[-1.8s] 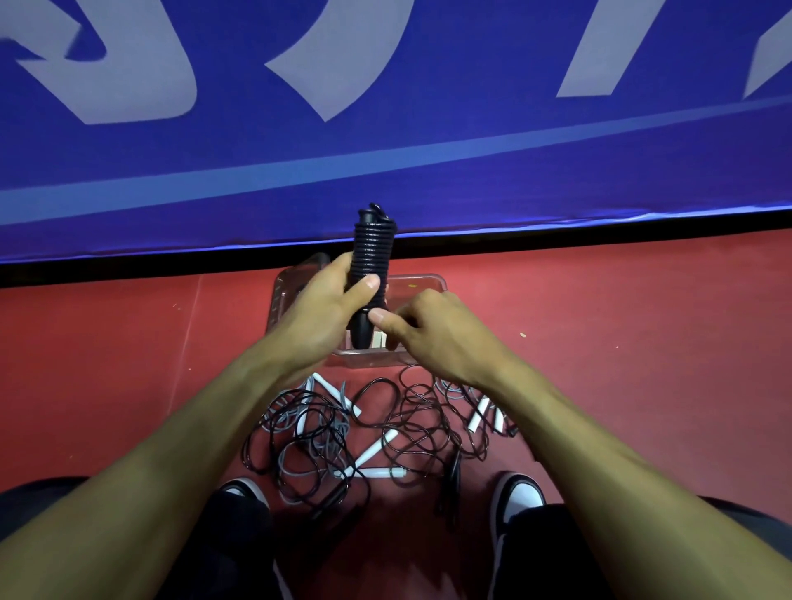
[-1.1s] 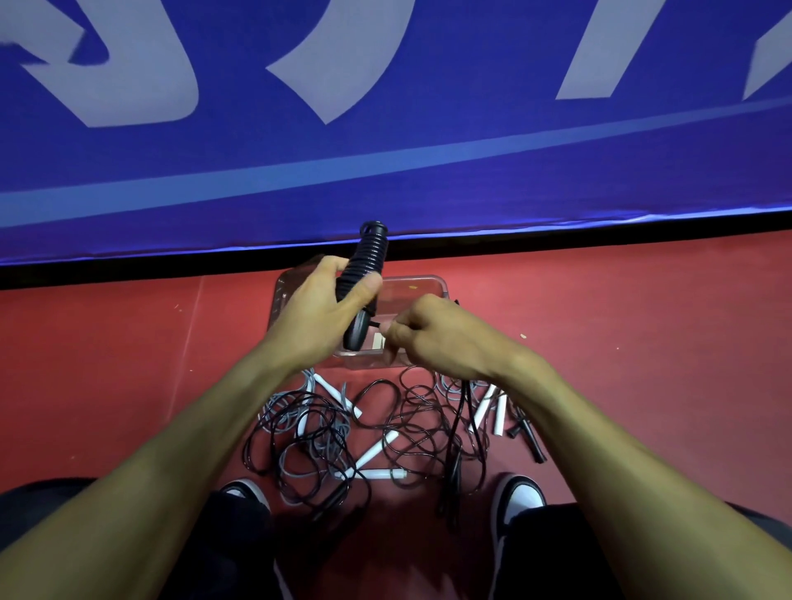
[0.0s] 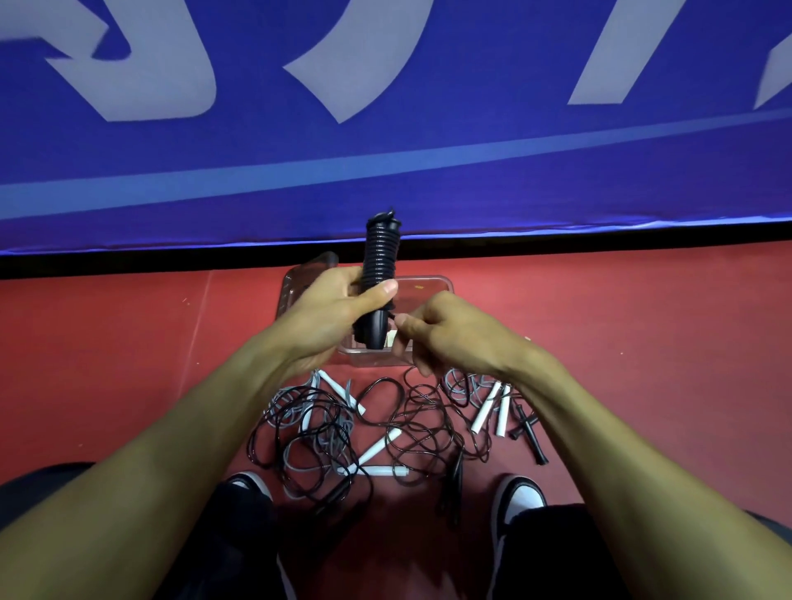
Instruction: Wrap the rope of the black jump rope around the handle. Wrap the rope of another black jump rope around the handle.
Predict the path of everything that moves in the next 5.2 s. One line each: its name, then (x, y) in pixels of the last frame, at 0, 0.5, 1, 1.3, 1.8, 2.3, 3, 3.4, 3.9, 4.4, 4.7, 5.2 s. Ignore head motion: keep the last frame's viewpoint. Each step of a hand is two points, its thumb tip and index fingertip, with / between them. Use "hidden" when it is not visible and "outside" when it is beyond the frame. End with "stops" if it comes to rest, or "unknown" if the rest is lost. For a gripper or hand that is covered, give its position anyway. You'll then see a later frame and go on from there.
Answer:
black jump rope with black cord: (377, 275) (378, 281) (369, 265) (384, 268) (377, 280) (395, 298) (393, 281) (386, 288) (390, 289) (406, 338) (399, 390) (393, 464)
left hand: (400, 286)/(395, 292) (415, 312)/(378, 281) (388, 290)/(364, 261) (401, 287)/(385, 281) (415, 310)/(392, 290) (395, 289)/(403, 298) (401, 288)/(391, 280) (407, 302)/(403, 302) (406, 288)/(391, 292) (413, 344)/(405, 320) (401, 387)/(387, 378) (377, 476)/(392, 474)
right hand: (391, 313)/(400, 357) (396, 327)/(401, 359) (400, 311)/(396, 345) (403, 307)/(398, 341) (399, 304)/(398, 337) (401, 300)/(411, 341) (411, 310)/(417, 341) (405, 297)/(406, 325) (404, 296)/(404, 317) (411, 338)/(423, 339) (399, 390)/(415, 392) (401, 480)/(411, 474)

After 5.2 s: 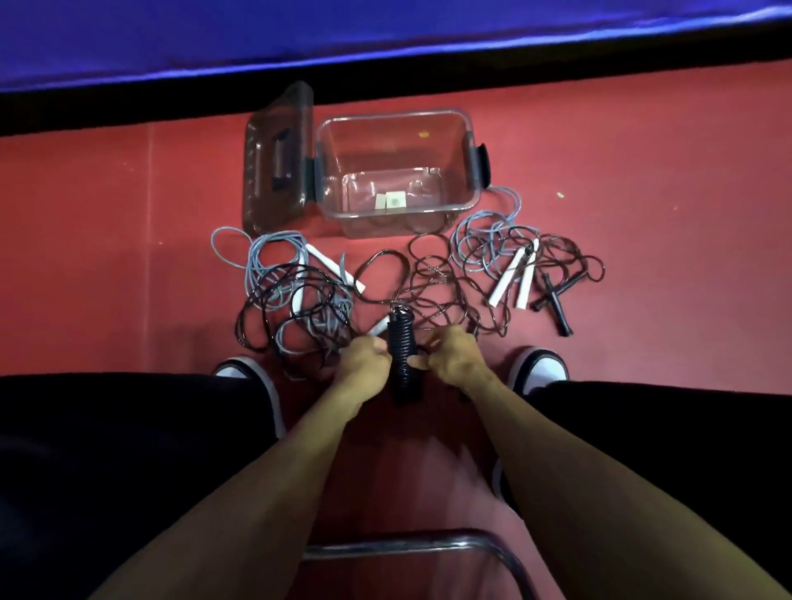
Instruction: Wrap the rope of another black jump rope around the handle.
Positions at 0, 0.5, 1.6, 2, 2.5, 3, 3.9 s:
black jump rope with black cord: (401, 348) (406, 372) (375, 403) stops
black jump rope with brownish-black cord: (433, 294) (433, 294) (433, 294) (475, 327) (475, 327) (464, 294) (339, 107)
left hand: (383, 358)/(399, 355) (398, 382)/(398, 381) (417, 353)/(423, 347) (452, 357)/(462, 358) (462, 357)/(460, 344) (455, 293)/(461, 280) (409, 72)/(404, 139)
right hand: (410, 361)/(421, 354) (412, 397)/(428, 396) (447, 352)/(453, 354) (473, 350)/(471, 338) (458, 349)/(460, 343) (461, 297)/(455, 292) (439, 96)/(401, 34)

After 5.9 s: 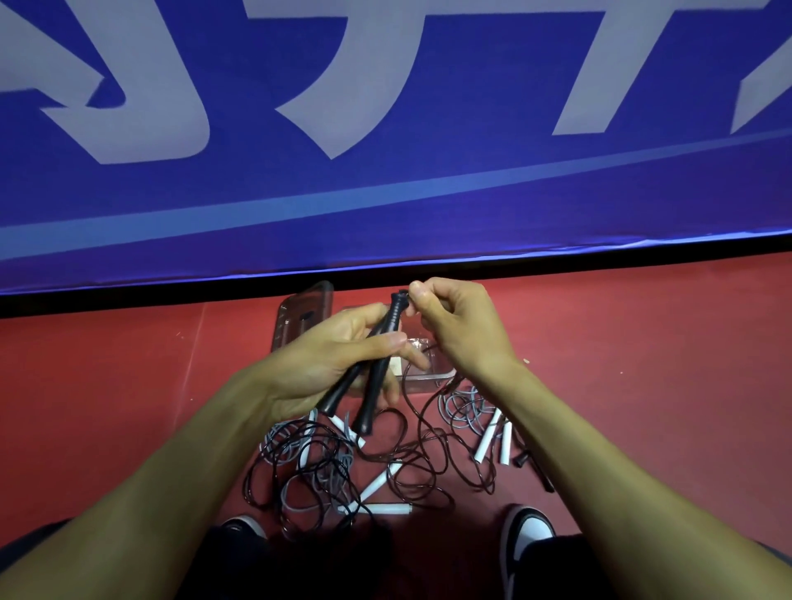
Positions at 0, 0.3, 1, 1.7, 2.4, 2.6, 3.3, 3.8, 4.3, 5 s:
black jump rope with brownish-black cord: (377, 353) (394, 312) (374, 337) (391, 336) (378, 321) (372, 311) (387, 331) (375, 329) (395, 313) (398, 308)
right hand: (409, 282)/(411, 319) (412, 284)/(414, 334) (391, 294)/(400, 335) (412, 277)/(410, 321) (406, 284)/(408, 323) (402, 271)/(413, 324) (400, 298)/(413, 338) (401, 282)/(419, 347) (397, 294)/(400, 340) (389, 293)/(411, 353)

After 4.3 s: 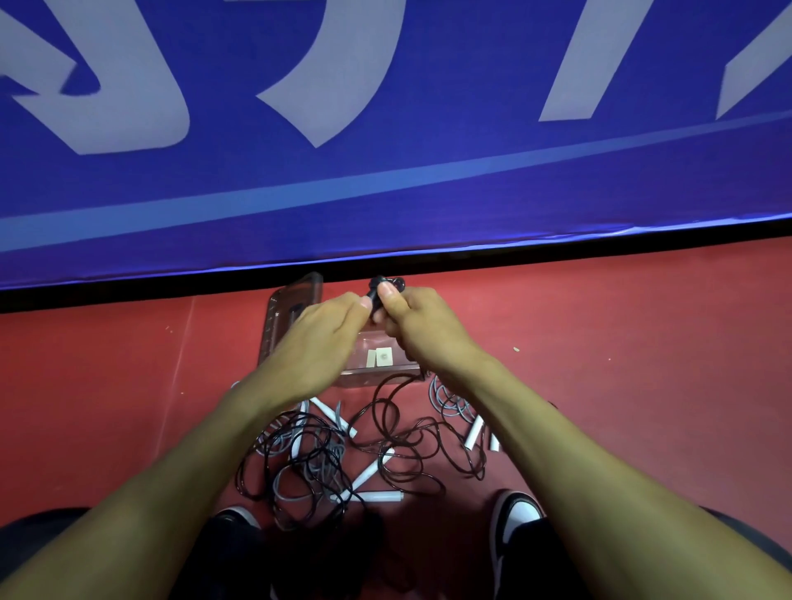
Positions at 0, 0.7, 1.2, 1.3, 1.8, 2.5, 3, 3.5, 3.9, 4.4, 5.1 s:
black jump rope with brownish-black cord: (377, 301) (381, 295) (362, 320) (360, 317) (386, 284) (366, 298) (371, 308) (377, 295) (374, 311) (384, 297) (365, 304)
left hand: (366, 294)/(359, 333) (375, 313)/(380, 321) (384, 341)/(358, 354) (383, 340)/(379, 348) (368, 286)/(384, 318) (376, 308)/(370, 316) (393, 322)/(359, 321) (371, 313)/(359, 313) (397, 331)/(375, 334) (367, 277)/(375, 333) (384, 310)/(378, 336)
right hand: (380, 282)/(383, 327) (371, 281)/(394, 340) (364, 294)/(379, 332) (366, 289)/(382, 333) (372, 277)/(391, 332) (368, 273)/(387, 322) (374, 286)/(383, 326) (363, 285)/(403, 337) (374, 274)/(399, 326) (386, 268)/(392, 330) (376, 274)/(391, 332)

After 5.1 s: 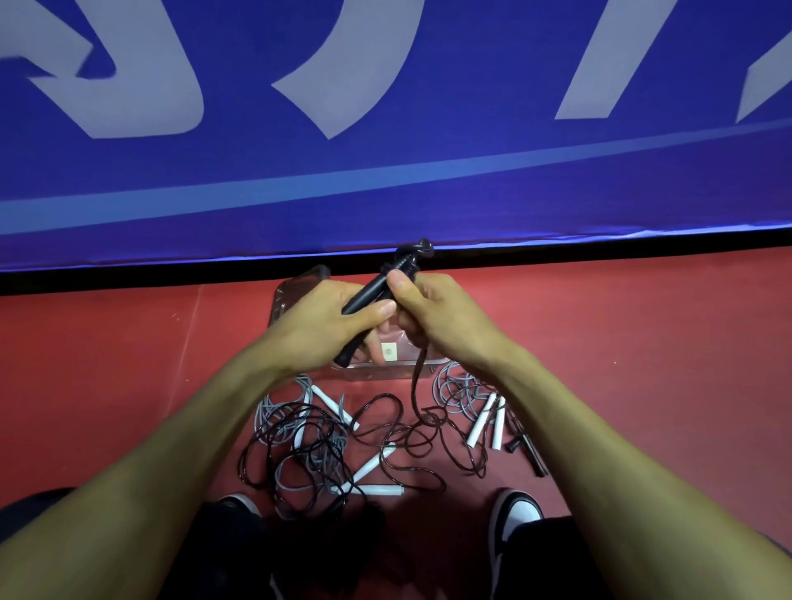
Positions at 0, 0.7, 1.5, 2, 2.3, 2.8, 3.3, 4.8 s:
black jump rope with brownish-black cord: (376, 297) (382, 298) (404, 276) (380, 268) (375, 288) (391, 296) (393, 292) (383, 287)
left hand: (394, 303)/(387, 329) (403, 303)/(375, 319) (386, 281)/(391, 314) (368, 277)/(382, 295) (395, 305)/(370, 307) (394, 313)/(377, 305) (404, 295)/(385, 313) (402, 294)/(379, 303)
right hand: (389, 267)/(402, 326) (393, 264)/(415, 328) (386, 264)/(399, 312) (409, 289)/(399, 321) (379, 278)/(407, 327) (381, 276)/(405, 336) (388, 262)/(415, 311) (382, 309)/(389, 341)

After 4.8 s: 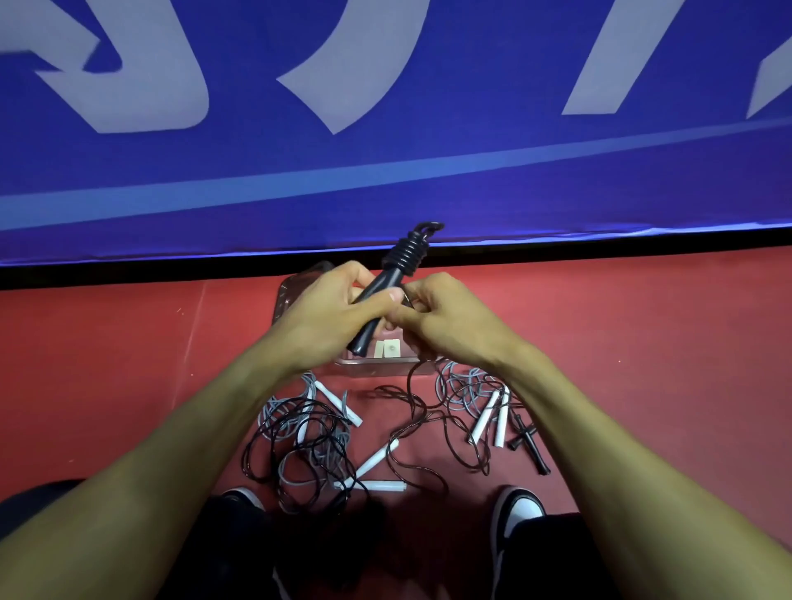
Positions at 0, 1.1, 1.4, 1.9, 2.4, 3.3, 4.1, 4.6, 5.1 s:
black jump rope with brownish-black cord: (387, 282) (393, 284) (373, 259) (372, 286) (378, 276) (391, 278) (413, 271) (398, 290) (408, 270)
left hand: (407, 290)/(383, 299) (398, 311)/(386, 287) (369, 252)/(378, 283) (407, 314)/(375, 288) (386, 301)/(390, 278) (391, 307)/(384, 279) (390, 281)/(398, 289) (394, 304)/(368, 294) (371, 266)/(390, 293)
right hand: (387, 304)/(393, 337) (402, 309)/(401, 338) (392, 302)/(395, 339) (387, 296)/(391, 352) (372, 280)/(409, 323) (394, 259)/(395, 336) (390, 261)/(397, 320) (389, 266)/(403, 333) (396, 257)/(407, 325)

